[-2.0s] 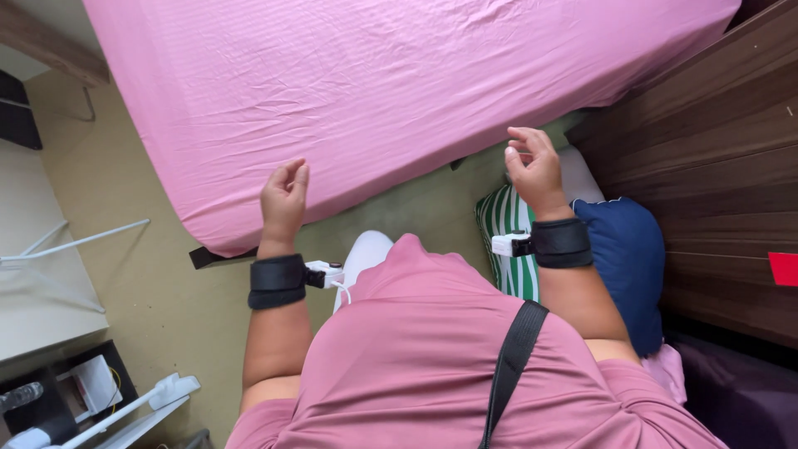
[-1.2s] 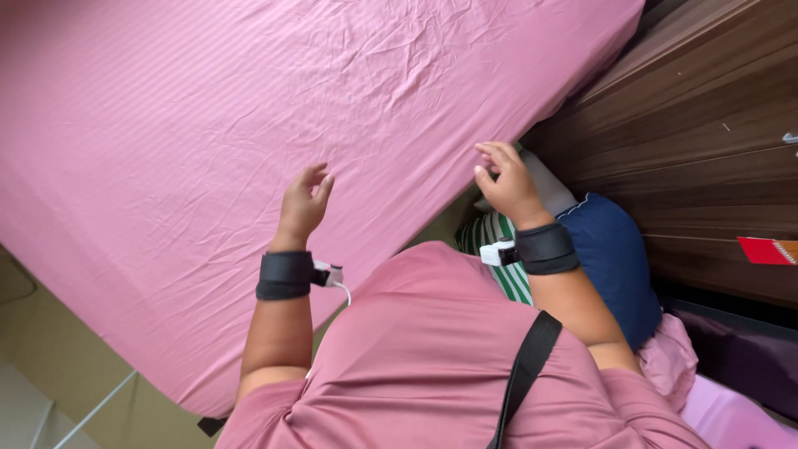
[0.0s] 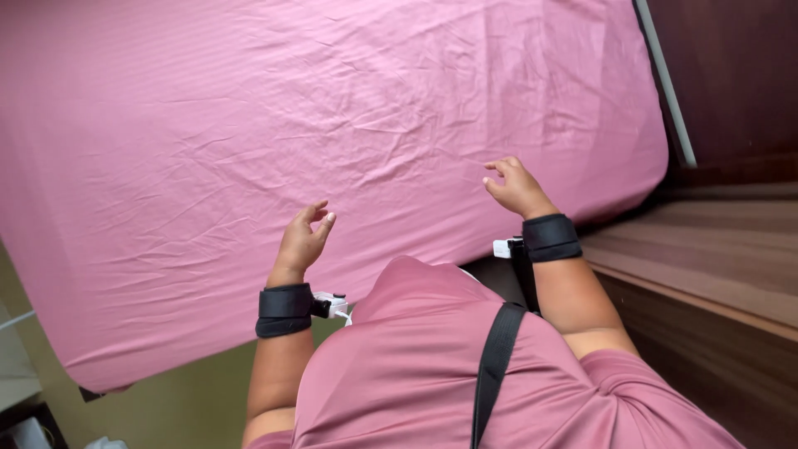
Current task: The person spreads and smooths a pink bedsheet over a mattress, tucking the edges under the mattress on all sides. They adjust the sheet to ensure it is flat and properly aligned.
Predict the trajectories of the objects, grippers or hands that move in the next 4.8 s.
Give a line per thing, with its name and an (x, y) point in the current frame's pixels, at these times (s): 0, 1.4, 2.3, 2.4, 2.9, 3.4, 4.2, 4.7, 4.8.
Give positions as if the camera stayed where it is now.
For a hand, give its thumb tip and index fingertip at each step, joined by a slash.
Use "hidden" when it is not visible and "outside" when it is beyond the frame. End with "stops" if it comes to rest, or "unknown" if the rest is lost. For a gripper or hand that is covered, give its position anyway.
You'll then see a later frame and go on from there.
pink bedsheet: (312, 125) (312, 125) (312, 125) (312, 125) (312, 125) (312, 125) (376, 127) (371, 125) (370, 125)
left hand: (334, 214)/(326, 199) (293, 232)/(289, 217) (293, 233)/(289, 219) (293, 236)/(289, 222) (299, 229)/(295, 217) (375, 190)/(370, 191) (428, 188)/(408, 175) stops
right hand: (486, 179)/(486, 164) (454, 204)/(457, 188) (442, 197)/(444, 182) (448, 202)/(449, 187) (475, 211)/(480, 198) (496, 201)/(498, 190) (479, 172)/(475, 164) stops

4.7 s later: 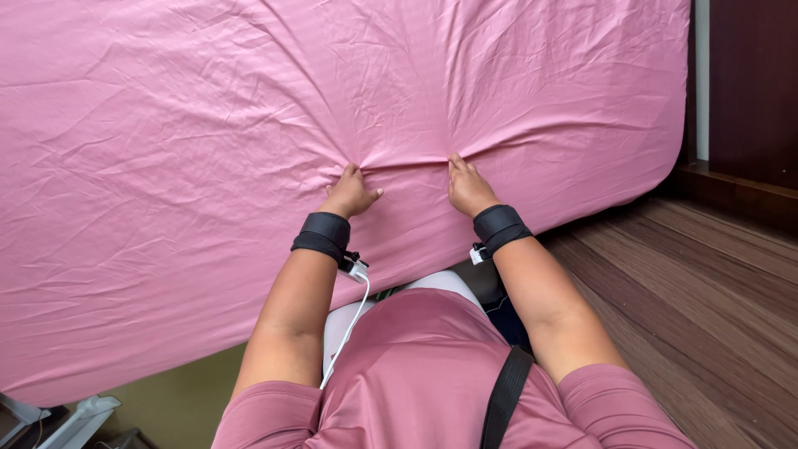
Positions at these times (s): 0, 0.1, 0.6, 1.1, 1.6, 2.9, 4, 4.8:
pink bedsheet: (312, 112) (310, 111) (326, 121) (329, 121) (339, 135) (323, 186) (230, 224) (136, 275)
left hand: (382, 191)/(357, 168) (381, 192)/(358, 171) (397, 221)/(388, 213) (396, 234)/(380, 198) (408, 256)/(401, 245) (389, 253)/(381, 237) (286, 267)/(283, 260) (280, 301)/(276, 286)
right hand: (454, 179)/(449, 158) (452, 181)/(449, 160) (499, 190)/(497, 181) (508, 201)/(507, 179) (513, 208)/(514, 209) (465, 253)/(460, 250) (402, 271)/(401, 266) (317, 291)/(315, 283)

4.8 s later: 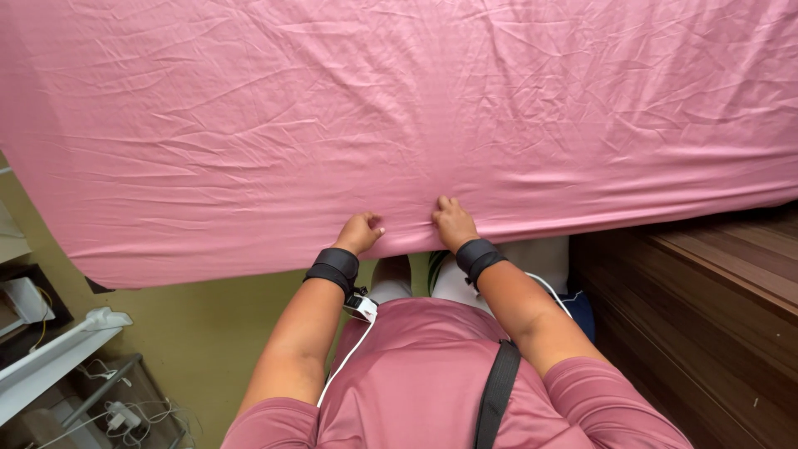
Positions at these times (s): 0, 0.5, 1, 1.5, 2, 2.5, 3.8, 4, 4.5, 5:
pink bedsheet: (387, 106) (371, 116) (366, 124) (353, 120) (427, 77) stops
left hand: (384, 229)/(379, 215) (367, 218)/(372, 214) (361, 227)/(365, 226) (346, 248)/(339, 238) (338, 226)/(329, 219) (340, 132)/(329, 118) (363, 152)/(350, 136) (394, 130)/(378, 111) (392, 149)/(380, 130) (349, 180)/(339, 165)
right hand: (436, 223)/(434, 215) (432, 222)/(430, 211) (433, 221)/(429, 221) (414, 257)/(407, 246) (457, 204)/(458, 189) (639, 177)/(644, 155) outside outside (786, 219)/(791, 202) (724, 217)/(725, 201)

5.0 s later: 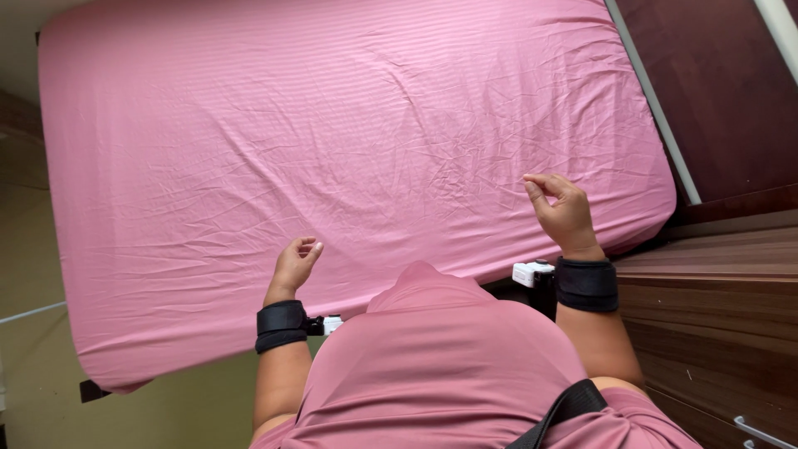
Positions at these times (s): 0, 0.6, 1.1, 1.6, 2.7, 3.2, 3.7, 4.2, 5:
pink bedsheet: (349, 143) (349, 143) (349, 143) (349, 143) (307, 237) (309, 244) (318, 244) (279, 246) (261, 260)
left hand: (322, 246)/(315, 240) (312, 234)/(307, 229) (323, 246)/(317, 241) (305, 270)/(300, 265) (270, 348)/(262, 338) (254, 356)/(250, 332) (248, 356)/(241, 328) (259, 364)/(263, 345) (319, 371)/(308, 352)
right hand: (526, 185)/(525, 179) (536, 179)/(535, 174) (512, 192)/(510, 186) (476, 232)/(476, 223) (330, 333)/(329, 318) (316, 340)/(323, 314) (313, 344)/(321, 315) (318, 350)/(323, 339) (410, 390)/(413, 379)

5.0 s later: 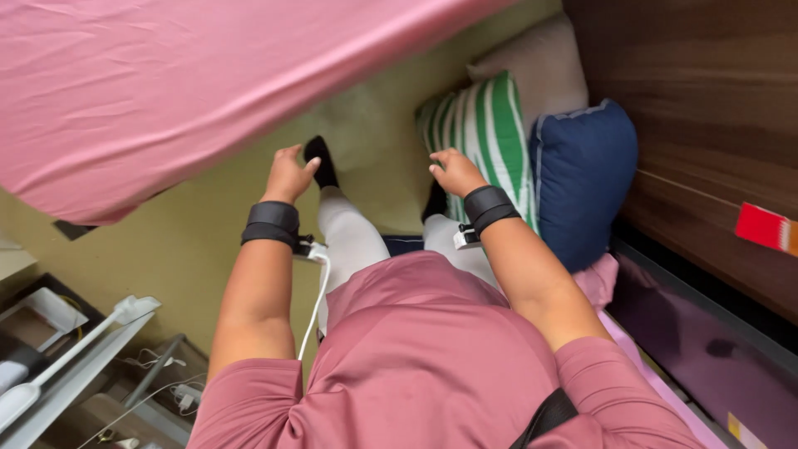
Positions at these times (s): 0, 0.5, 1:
green and white striped pillow: (484, 147) (484, 147) (471, 172)
left hand: (321, 169)/(301, 152) (481, 178)/(462, 147) (469, 160)/(454, 140)
right hand: (433, 169)/(434, 157) (504, 173)/(513, 159) (498, 177)/(509, 171)

